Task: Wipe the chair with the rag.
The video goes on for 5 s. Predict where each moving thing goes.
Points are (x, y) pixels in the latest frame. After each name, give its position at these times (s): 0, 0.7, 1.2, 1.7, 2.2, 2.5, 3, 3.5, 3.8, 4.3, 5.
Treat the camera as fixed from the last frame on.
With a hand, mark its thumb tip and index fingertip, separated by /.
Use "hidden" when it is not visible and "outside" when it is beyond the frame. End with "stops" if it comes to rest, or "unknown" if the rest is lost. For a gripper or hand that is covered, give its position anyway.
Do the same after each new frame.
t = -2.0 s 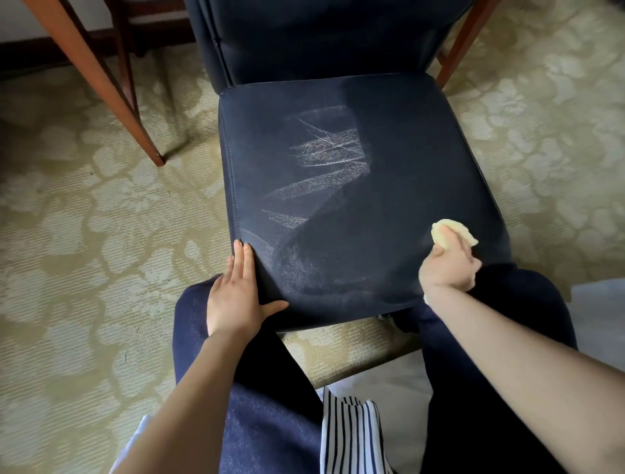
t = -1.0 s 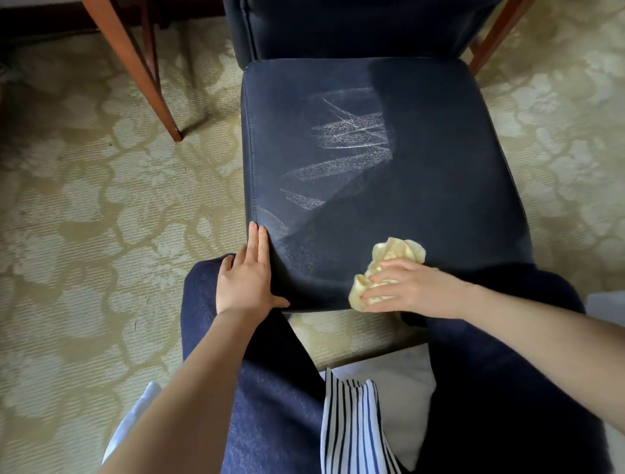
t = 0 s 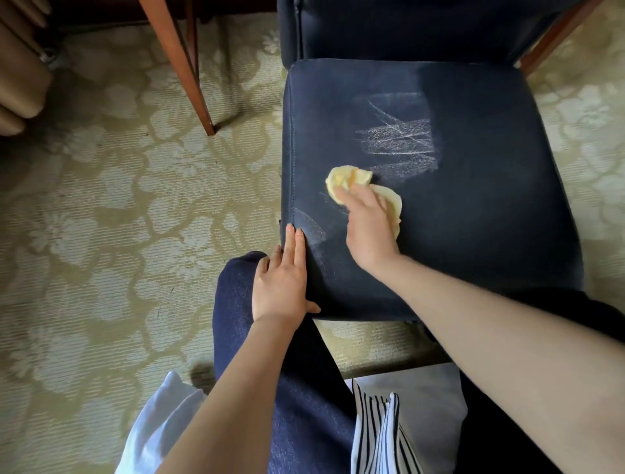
yellow rag: (363, 195) (371, 270) (308, 189) (312, 261) (424, 288) (469, 274) (365, 223) (353, 271) (406, 254) (465, 161) (412, 196)
black leather office chair: (420, 156) (424, 154) (415, 143) (405, 156) (414, 156) (417, 156) (419, 155) (418, 159) (422, 158) (424, 144) (424, 139)
left hand: (319, 301)/(296, 223) (325, 300)/(293, 221) (323, 297)/(282, 220) (312, 292)/(268, 225) (318, 302)/(291, 224) (317, 300)/(289, 224) (319, 301)/(287, 222) (318, 300)/(289, 226) (327, 299)/(287, 225) (366, 251)/(288, 199) (368, 244)/(288, 193)
right hand: (353, 211)/(335, 185) (382, 285)/(363, 285) (318, 184)/(299, 174) (320, 273)/(308, 271) (433, 297)/(431, 285) (479, 268)/(486, 254) (340, 232)/(343, 212) (365, 300)/(344, 281) (415, 267)/(398, 245) (480, 166)/(471, 145) (390, 220)/(378, 211)

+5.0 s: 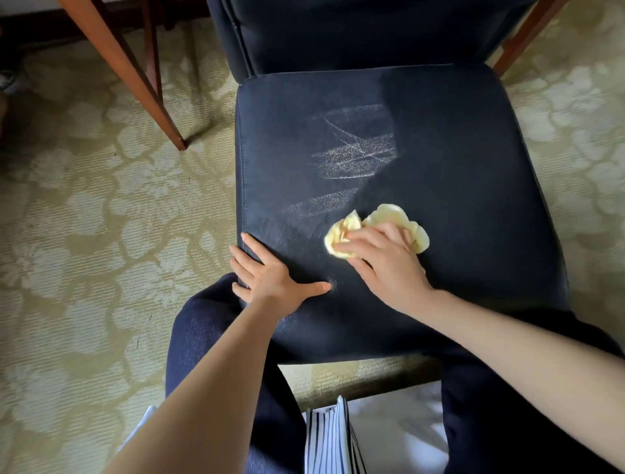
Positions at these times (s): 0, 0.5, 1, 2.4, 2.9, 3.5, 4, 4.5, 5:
yellow rag: (373, 231) (392, 178) (356, 199) (350, 146) (301, 220) (406, 177) (412, 118) (294, 177) (283, 237)
left hand: (332, 283)/(240, 233) (334, 288)/(243, 237) (332, 286)/(242, 238) (336, 287)/(245, 236) (332, 286)/(241, 237) (334, 287)/(241, 237) (337, 284)/(244, 235) (337, 285)/(245, 236) (298, 302)/(240, 228)
right hand: (351, 257)/(338, 249) (404, 186)/(383, 177) (337, 206)/(331, 199) (353, 145)/(343, 131) (292, 239)/(275, 233) (409, 173)/(397, 163) (411, 125)/(410, 108) (290, 188)/(263, 173) (306, 244)/(279, 251)

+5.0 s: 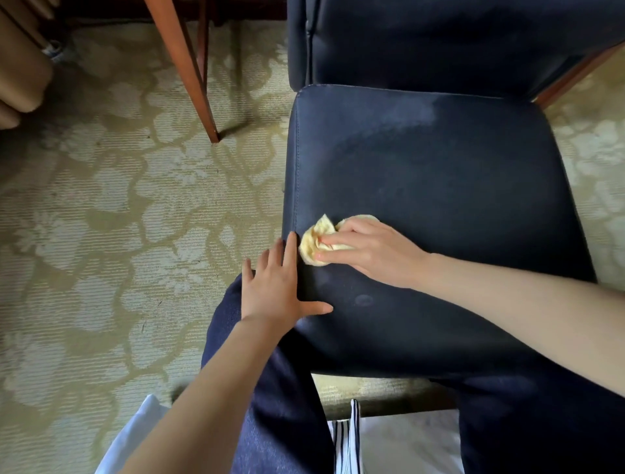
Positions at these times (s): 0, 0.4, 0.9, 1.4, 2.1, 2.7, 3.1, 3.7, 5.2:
yellow rag: (327, 237) (309, 175) (300, 163) (316, 267) (430, 179) (370, 104) (347, 155) (419, 136) (335, 99)
black leather office chair: (432, 186) (416, 171) (405, 174) (417, 194) (429, 180) (421, 155) (420, 158) (425, 159) (417, 155)
left hand: (333, 304)/(287, 223) (331, 298)/(270, 215) (327, 297)/(273, 222) (320, 306)/(268, 243) (360, 233)/(308, 151) (362, 220)/(309, 140) (360, 220)/(307, 142) (363, 222)/(310, 141) (368, 220)/(313, 140)
right hand: (348, 248)/(322, 251) (331, 182)/(304, 181) (306, 171)/(286, 165) (328, 287)/(307, 283) (439, 176)/(418, 164) (374, 112)/(356, 102) (346, 173)/(328, 158) (433, 137)/(415, 144) (339, 108)/(324, 97)

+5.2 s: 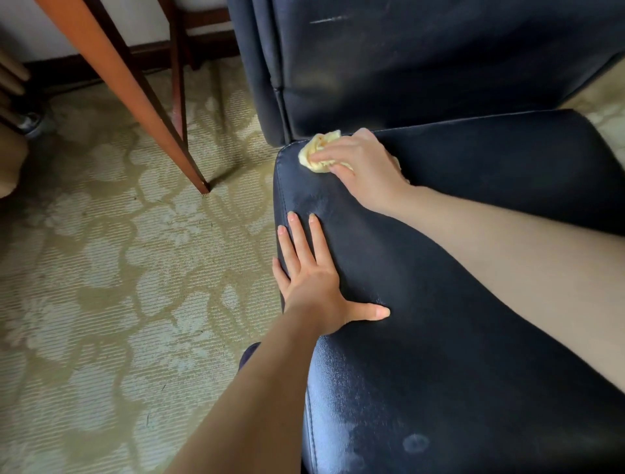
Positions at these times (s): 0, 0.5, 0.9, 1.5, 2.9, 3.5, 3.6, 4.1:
yellow rag: (327, 152) (289, 179) (347, 161) (427, 140) (432, 142) (293, 142) (288, 152) (316, 225)
black leather office chair: (449, 220) (444, 216) (438, 219) (435, 221) (432, 216) (450, 205) (448, 205) (440, 203)
left hand: (395, 311)/(308, 211) (385, 311)/(298, 213) (385, 312)/(302, 214) (388, 314)/(304, 213) (387, 309)/(302, 212) (388, 297)/(269, 246) (379, 296)/(269, 246) (353, 331)/(284, 280)
right hand: (334, 162)/(314, 151) (280, 192)/(255, 198) (367, 170)/(344, 162) (426, 145)/(419, 137) (426, 142)/(423, 134) (286, 150)/(273, 143) (287, 163)/(264, 157) (324, 246)/(298, 240)

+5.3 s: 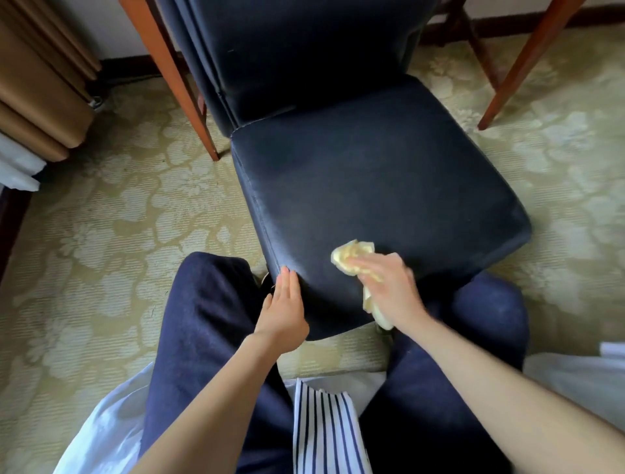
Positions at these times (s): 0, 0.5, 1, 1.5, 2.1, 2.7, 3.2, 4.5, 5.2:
yellow rag: (359, 271) (507, 227) (378, 252) (304, 210) outside hidden hidden hidden outside
black leather office chair: (352, 161) (359, 162) (366, 165) (372, 77) stops
left hand: (293, 312)/(289, 267) (293, 305)/(292, 260) (277, 302)/(285, 261) (266, 217)/(282, 180) unknown
right hand: (372, 264)/(356, 260) (497, 247)/(494, 228) (374, 263)/(360, 250) (298, 204)/(267, 195) unknown

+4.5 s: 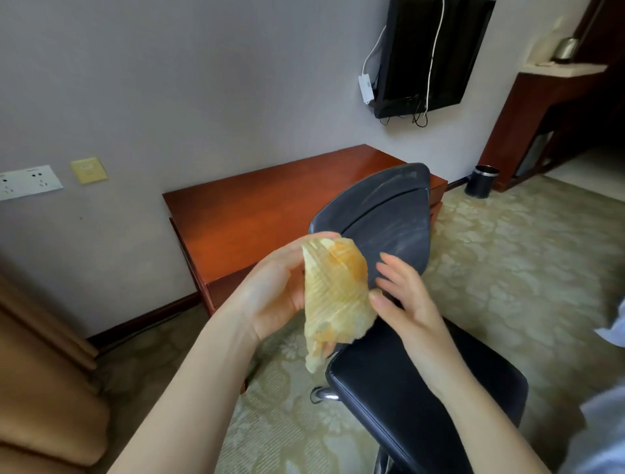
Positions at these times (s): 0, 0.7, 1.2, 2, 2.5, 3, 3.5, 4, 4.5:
yellow rag: (335, 295) (373, 259) (408, 180) (344, 209) (415, 177) (409, 171) (345, 197) (335, 218) (339, 194)
black leather office chair: (400, 327) (400, 327) (365, 296) (389, 291) (380, 292) (385, 288) (399, 282) (392, 296) (398, 276)
left hand: (317, 259)/(332, 252) (339, 220)/(348, 214) (333, 199)/(337, 207) (337, 179)/(337, 208) (338, 178)/(341, 202) (343, 176)/(343, 201) (341, 218)/(333, 195) (331, 247)/(315, 208) (331, 243)/(313, 205)
right hand: (365, 298)/(376, 254) (379, 246)/(382, 242) (413, 176)/(423, 167) (344, 213)/(341, 203) (418, 176)/(420, 169) (412, 175)/(411, 170) (345, 209)/(342, 195) (342, 216)/(333, 207) (337, 195)/(334, 186)

